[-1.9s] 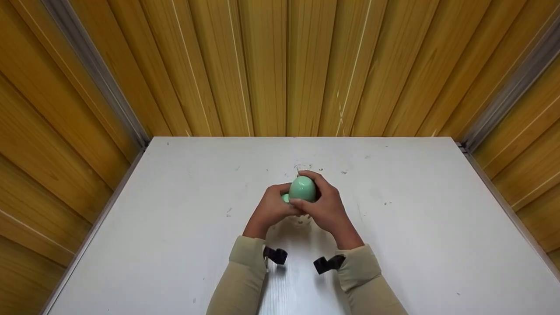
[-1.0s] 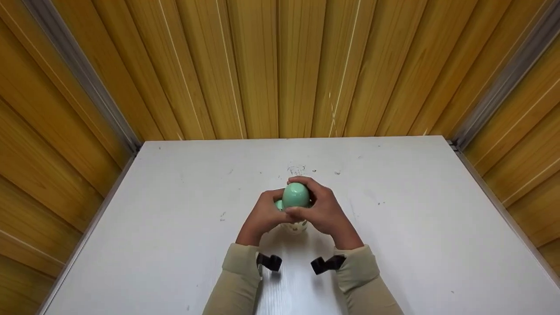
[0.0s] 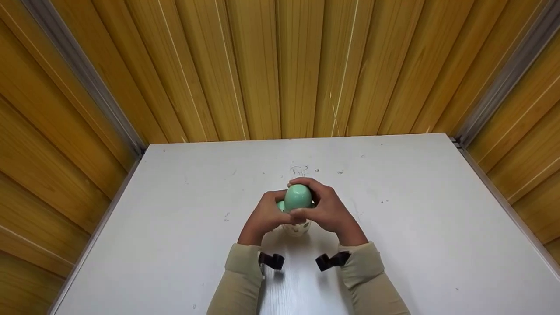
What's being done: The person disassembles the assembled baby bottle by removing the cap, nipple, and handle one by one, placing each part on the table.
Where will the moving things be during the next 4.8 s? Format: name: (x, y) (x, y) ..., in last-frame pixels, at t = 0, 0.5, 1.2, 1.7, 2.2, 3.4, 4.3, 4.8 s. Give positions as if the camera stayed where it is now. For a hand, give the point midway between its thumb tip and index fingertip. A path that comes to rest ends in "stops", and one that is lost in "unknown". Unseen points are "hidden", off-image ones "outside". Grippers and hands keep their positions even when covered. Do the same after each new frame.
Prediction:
baby bottle with yellow collar and green handles: (297, 220) (296, 222) (298, 227) (298, 230) (298, 233) (295, 210) stops
left hand: (310, 211) (309, 214) (310, 219) (309, 223) (306, 226) (307, 198) (310, 202) (311, 203)
right hand: (296, 201) (297, 203) (299, 207) (299, 209) (299, 213) (298, 190) (300, 192) (303, 189)

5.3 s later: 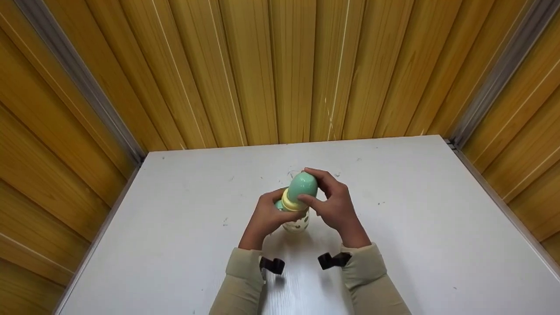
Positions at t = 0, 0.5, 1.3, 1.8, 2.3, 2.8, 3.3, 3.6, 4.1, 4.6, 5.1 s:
mint green bottle cap: (303, 186) (308, 183) (315, 178) (322, 175) (321, 176) (320, 181) (320, 184) (321, 185) (326, 191) (327, 193) (328, 196)
left hand: (307, 205) (305, 203) (304, 202) (301, 201) stops
right hand: (306, 187) (311, 183) (321, 177) (328, 172) (325, 174) (323, 177) (322, 181) (323, 183) (328, 188) (328, 191) (331, 194)

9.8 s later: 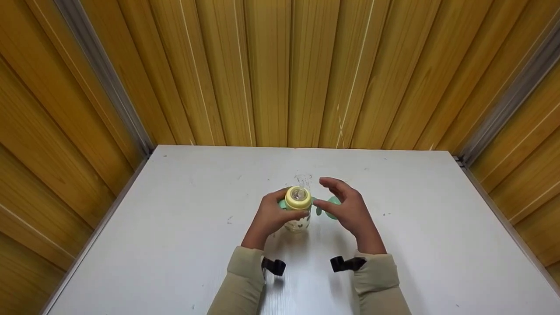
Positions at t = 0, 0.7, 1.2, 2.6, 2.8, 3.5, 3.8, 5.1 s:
left hand: (310, 202) (312, 204) (315, 205) (318, 210) (319, 211) (316, 207) (314, 205) unknown
right hand: (322, 194) (315, 197) (311, 199) (309, 203) (308, 203) (306, 200) stops

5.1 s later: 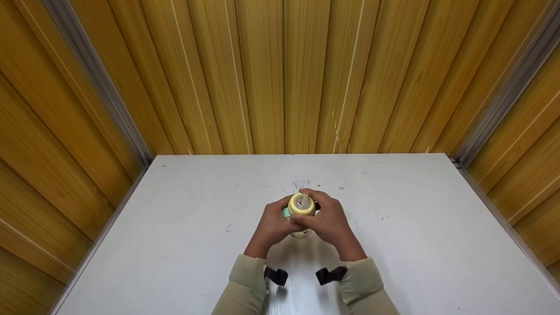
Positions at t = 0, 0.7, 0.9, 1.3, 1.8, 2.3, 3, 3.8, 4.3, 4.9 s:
baby bottle with yellow collar and green handles: (301, 220) (301, 223) (300, 224) (298, 227) (298, 229) (300, 235) (299, 242) (302, 250) (302, 239) (298, 226)
right hand: (299, 206) (299, 210) (298, 211) (297, 214) (298, 218) (301, 223) (302, 228) (308, 232) (308, 222) (302, 212)

